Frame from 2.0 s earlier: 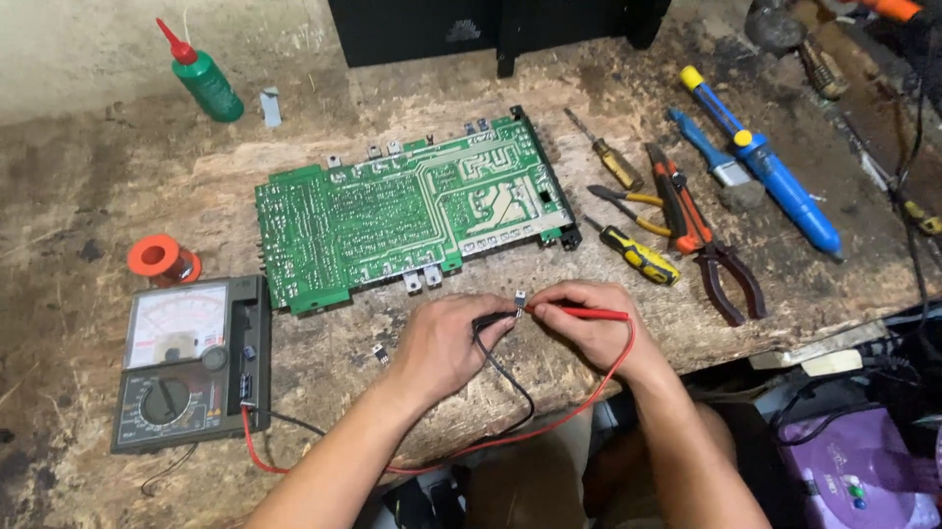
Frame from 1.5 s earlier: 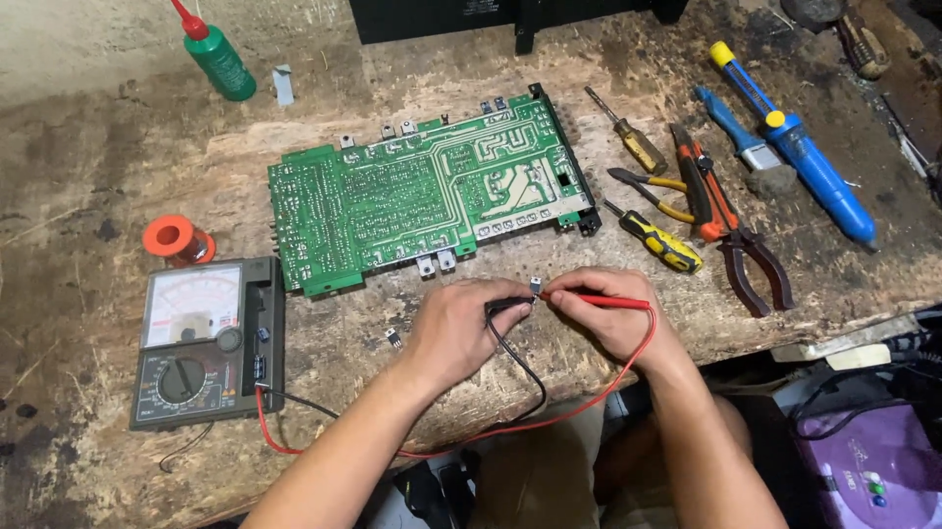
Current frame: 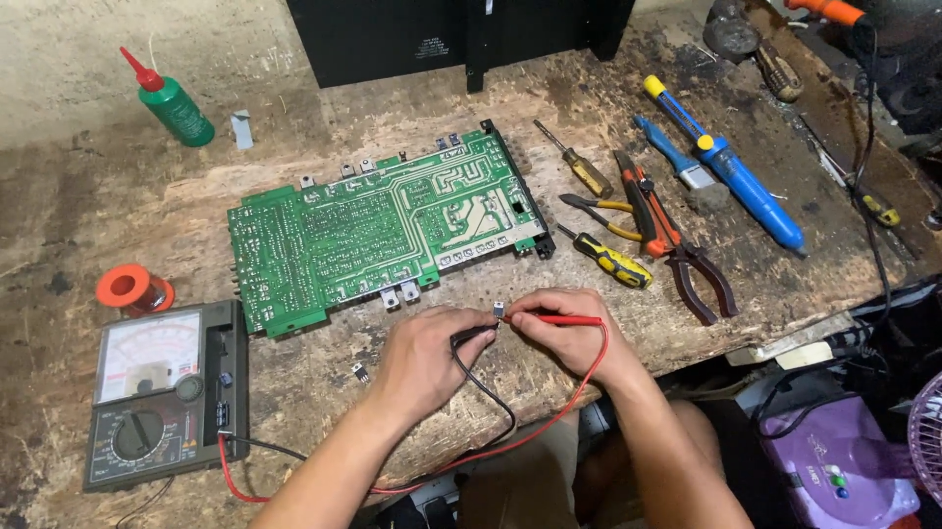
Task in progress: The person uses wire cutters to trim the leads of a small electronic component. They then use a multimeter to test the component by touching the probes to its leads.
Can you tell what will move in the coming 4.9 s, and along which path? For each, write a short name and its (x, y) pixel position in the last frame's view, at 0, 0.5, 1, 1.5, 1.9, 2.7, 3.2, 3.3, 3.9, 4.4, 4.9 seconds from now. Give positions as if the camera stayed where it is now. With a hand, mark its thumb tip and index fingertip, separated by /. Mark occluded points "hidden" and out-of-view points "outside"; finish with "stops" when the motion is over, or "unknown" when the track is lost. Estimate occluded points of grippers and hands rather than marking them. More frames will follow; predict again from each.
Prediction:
left hand: (487, 339)/(492, 328) (490, 335)/(494, 325) (489, 334)/(494, 323) (487, 332)/(493, 324) (485, 329)/(491, 317) (487, 331)/(491, 318) (486, 331)/(490, 318) (486, 331)/(491, 318) (483, 331)/(490, 317) (487, 327)/(492, 315) (491, 328)/(493, 307)

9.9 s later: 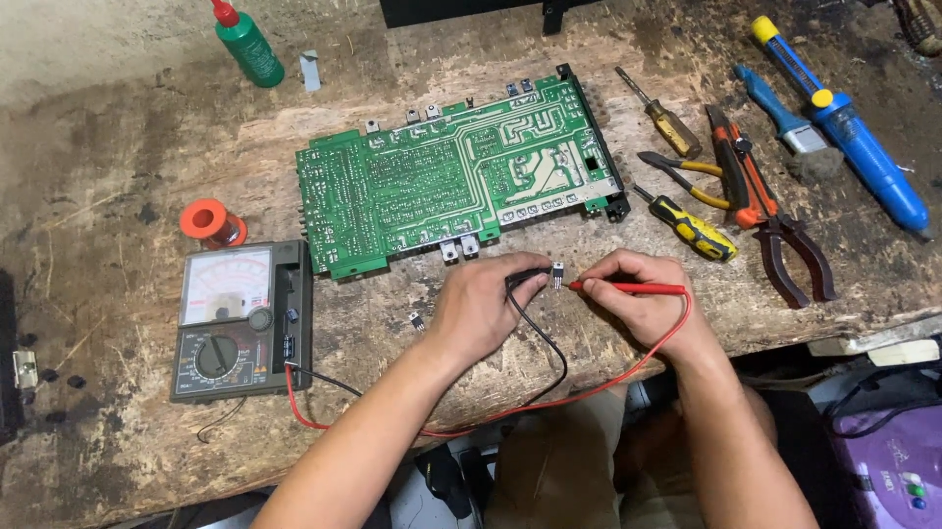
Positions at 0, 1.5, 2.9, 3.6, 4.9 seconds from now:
red multimeter probe: (637, 288) (662, 298) (624, 239) stops
black multimeter probe: (527, 275) (512, 272) (547, 311) stops
left hand: (542, 277)/(551, 264) (536, 271)/(541, 257) (563, 310)/(566, 293) (557, 309)/(559, 293) (556, 304)/(559, 291)
right hand: (585, 285)/(584, 281) (618, 272)/(625, 262) (585, 244)/(581, 253) stops

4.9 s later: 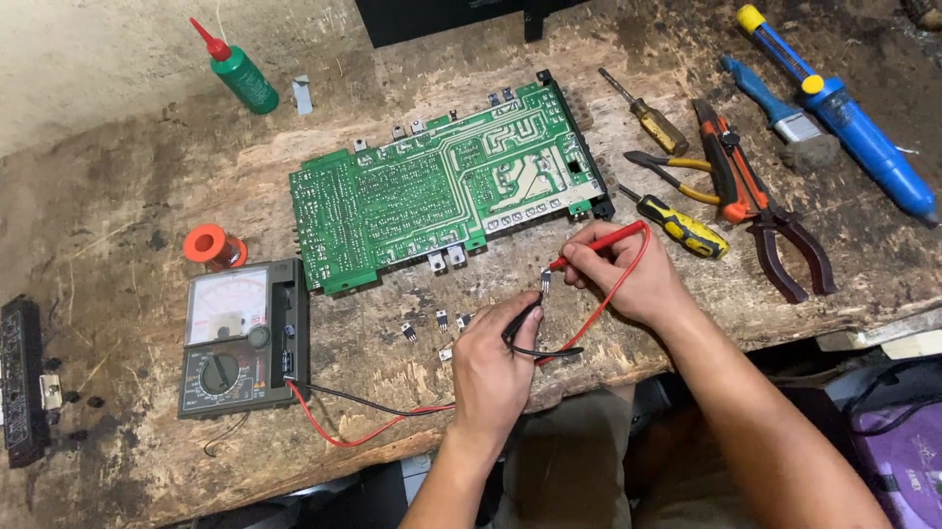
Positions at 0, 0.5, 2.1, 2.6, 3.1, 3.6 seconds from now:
yellow and black screwdriver: (680, 225) (680, 225) (680, 225) (680, 225) (639, 205) (638, 166)
right hand: (565, 249)/(560, 257) (564, 249)/(560, 257) (818, 473)/(806, 465) (588, 220)/(600, 178) (618, 203)/(637, 159) (639, 175)/(647, 177)

